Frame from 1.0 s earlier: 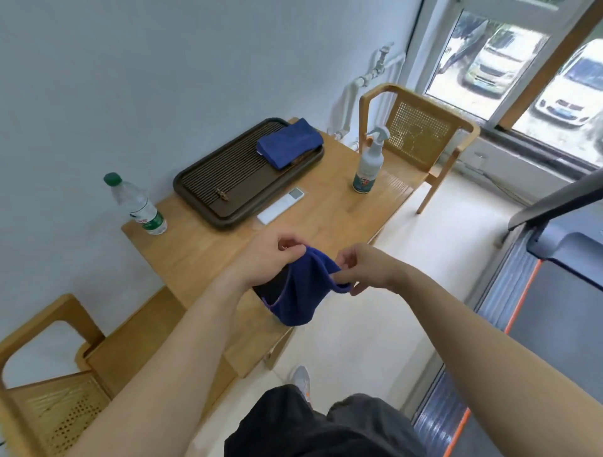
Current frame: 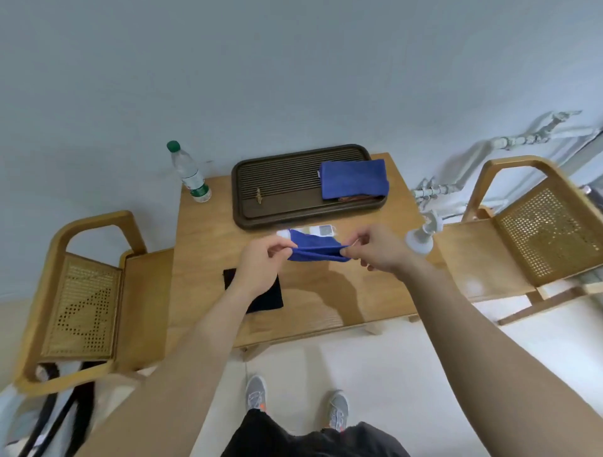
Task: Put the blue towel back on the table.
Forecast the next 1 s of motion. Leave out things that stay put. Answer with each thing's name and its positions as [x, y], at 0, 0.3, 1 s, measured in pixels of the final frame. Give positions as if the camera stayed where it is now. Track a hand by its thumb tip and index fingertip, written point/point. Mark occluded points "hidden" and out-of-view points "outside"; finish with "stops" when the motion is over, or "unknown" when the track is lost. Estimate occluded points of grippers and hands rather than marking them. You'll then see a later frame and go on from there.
small blue towel: [316, 248] [316, 283] [314, 276]
left hand: [288, 250]/[297, 248] [297, 304]/[304, 303] [311, 304]/[310, 283]
right hand: [343, 251]/[346, 252] [346, 301]/[347, 304] [331, 291]/[335, 270]

